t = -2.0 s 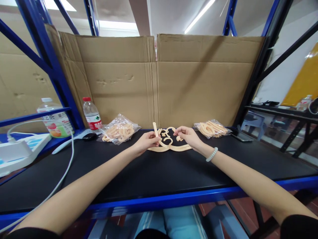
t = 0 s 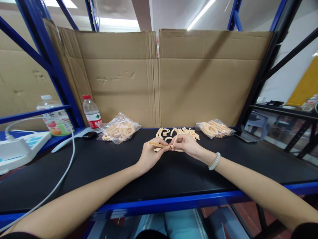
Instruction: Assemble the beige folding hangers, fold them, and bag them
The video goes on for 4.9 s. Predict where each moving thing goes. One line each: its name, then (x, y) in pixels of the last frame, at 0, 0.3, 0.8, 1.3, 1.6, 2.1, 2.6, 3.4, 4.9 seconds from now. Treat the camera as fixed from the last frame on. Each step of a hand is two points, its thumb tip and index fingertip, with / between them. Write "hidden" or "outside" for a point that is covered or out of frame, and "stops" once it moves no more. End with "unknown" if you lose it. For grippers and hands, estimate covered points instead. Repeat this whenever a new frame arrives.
beige hanger arm: (158, 145) (157, 142) (153, 136) (153, 139) (152, 140) (151, 139) (150, 138) (152, 140) (151, 136)
beige hanger hook: (174, 139) (175, 138) (174, 130) (161, 132) (160, 133) (161, 132) (159, 133) (160, 136) (160, 129)
beige hanger arm: hidden hidden hidden (177, 132) (177, 131) (173, 132) (178, 130) (180, 126) (179, 129)
left hand: (169, 147)/(168, 147) (171, 147)/(168, 146) (168, 144)/(163, 141) (171, 147)/(167, 144) (170, 145)/(169, 143) (170, 145)/(168, 143) (170, 145)/(167, 143) (170, 146)/(166, 145) (168, 142)/(163, 142)
right hand: (171, 146)/(173, 145) (171, 144)/(172, 143) (172, 140)/(170, 140) (179, 132)/(178, 131) (178, 139)/(176, 139) (179, 138)/(175, 139) (179, 127)/(178, 129) (174, 139)/(174, 134) (170, 142)/(172, 137)

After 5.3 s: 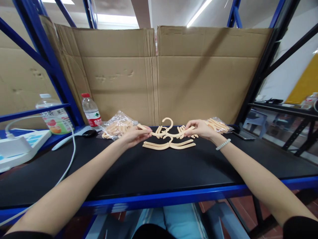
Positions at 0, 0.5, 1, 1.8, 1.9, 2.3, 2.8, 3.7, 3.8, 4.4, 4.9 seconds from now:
beige hanger arm: (152, 133) (157, 152) (158, 147) stops
beige hanger hook: (168, 121) (168, 138) (168, 136) (168, 136) (168, 136) (168, 136) hidden hidden hidden hidden hidden
beige hanger arm: (183, 133) (182, 151) (181, 147) stops
beige hanger arm: hidden hidden hidden (155, 131) (155, 130) (153, 125) (152, 128) (154, 140) (153, 140) (152, 133) (155, 132)
beige hanger hook: hidden hidden hidden (163, 129) (163, 127) (171, 122) (174, 126) (173, 131) (173, 131) (172, 128) (164, 132)
left hand: (153, 131)/(151, 130) (155, 153)/(153, 151) (156, 148)/(154, 149) (156, 133)/(155, 134) (156, 133)/(154, 132) (153, 130)/(154, 128) (162, 131)/(157, 130) (167, 145)/(163, 144) (167, 145)/(162, 144) (167, 141)/(160, 138) (170, 143)/(166, 144)
right hand: (185, 135)/(186, 131) (188, 150)/(191, 147) (189, 147)/(190, 145) (166, 131)/(164, 131) (164, 127)/(164, 128) (173, 118)/(172, 119) (174, 137)/(176, 129) (171, 144)/(171, 144) (170, 144)/(171, 143) (170, 138)/(169, 141) (178, 131)/(177, 132)

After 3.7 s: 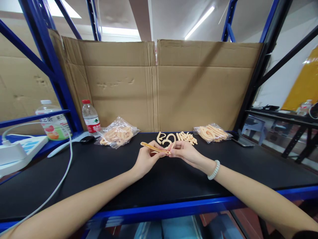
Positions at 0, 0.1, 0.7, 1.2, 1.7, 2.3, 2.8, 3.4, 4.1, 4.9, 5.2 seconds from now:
beige hanger arm: (153, 147) (152, 147) (151, 140) (154, 139) (152, 140) (150, 141) (150, 142) (152, 142) (151, 137) (158, 161) (158, 159)
beige hanger hook: (172, 138) (172, 138) (171, 135) (162, 139) (160, 137) (157, 139) (157, 143) (158, 144) (158, 135) (168, 144) (167, 143)
beige hanger arm: hidden hidden hidden (179, 137) (177, 130) (172, 128) (171, 138) (170, 141) (173, 135) (179, 161) (180, 158)
left hand: (166, 153)/(161, 152) (166, 153)/(161, 152) (166, 149)/(159, 146) (168, 151)/(165, 151) (167, 149)/(164, 148) (166, 150)/(163, 149) (167, 152)/(163, 152) (166, 155)/(163, 153) (165, 147)/(162, 146) (154, 161)/(152, 160) (155, 160)/(153, 160)
right hand: (169, 152)/(170, 151) (169, 151)/(170, 150) (169, 145)/(168, 148) (177, 138)/(176, 139) (180, 127)/(178, 128) (172, 142)/(171, 137) (167, 151)/(166, 147) (166, 153)/(166, 150) (166, 147)/(169, 144) (188, 160)/(189, 157) (188, 159)/(190, 156)

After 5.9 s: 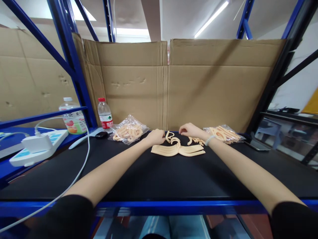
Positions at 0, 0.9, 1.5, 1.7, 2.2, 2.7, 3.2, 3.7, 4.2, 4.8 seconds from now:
beige hanger arm: (166, 135) (165, 126) (160, 136) (161, 136) (162, 139) (166, 145) (166, 143) (163, 136) (164, 136) (159, 135)
beige hanger hook: (171, 134) (182, 122) (181, 132) (184, 131) (187, 133) (183, 137) (186, 139) (184, 135) (173, 134) (169, 133)
left hand: (165, 139)/(164, 138) (159, 134)/(163, 128) (171, 140)/(166, 140) (173, 143)/(166, 140) (175, 147)/(167, 140) (177, 149)/(173, 148) (177, 150)/(172, 146) (176, 146)/(170, 142) (179, 149)/(175, 147) (176, 145)/(173, 143)
right hand: (183, 135)/(180, 135) (184, 119)/(184, 120) (184, 142)/(184, 135) (183, 144)/(186, 131) (181, 145)/(181, 145) (180, 149)/(179, 147) (180, 148)/(182, 149) (181, 144)/(181, 147) (188, 133)/(186, 134) (188, 136)/(187, 137)

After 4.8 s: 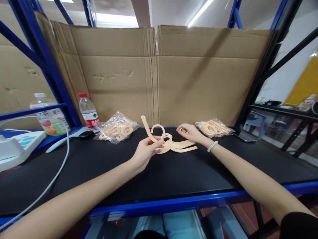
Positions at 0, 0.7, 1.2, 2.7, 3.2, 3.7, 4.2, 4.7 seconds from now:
beige hanger arm: (158, 149) (158, 149) (158, 149) (158, 149) (158, 149) (160, 147) (161, 147) (164, 147)
beige hanger arm: (149, 131) (151, 134) (152, 135) (158, 141) (161, 145) (160, 143) (161, 142) (163, 143)
beige hanger hook: (158, 129) (158, 134) (159, 137) (175, 129) (176, 137) (173, 138) (173, 138) (167, 134)
beige hanger arm: (182, 130) (165, 125) (171, 129) (183, 141) (183, 145) (181, 142) (179, 143) (175, 144)
left hand: (166, 141)/(163, 140) (168, 146)/(164, 143) (168, 146)/(163, 145) (153, 138)/(148, 137) (153, 155)/(150, 154) (151, 150)/(148, 150) (153, 149)/(152, 148) (159, 151)/(160, 151)
right hand: (180, 131)/(179, 132) (172, 138)/(171, 135) (169, 145)/(170, 140) (190, 141)/(190, 137) (191, 154)/(191, 152) (189, 147)/(188, 146) (182, 145)/(180, 144) (176, 146)/(172, 146)

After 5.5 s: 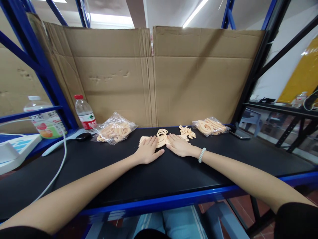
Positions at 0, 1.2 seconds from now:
right hand: (167, 145)/(167, 136) (185, 129)/(186, 134)

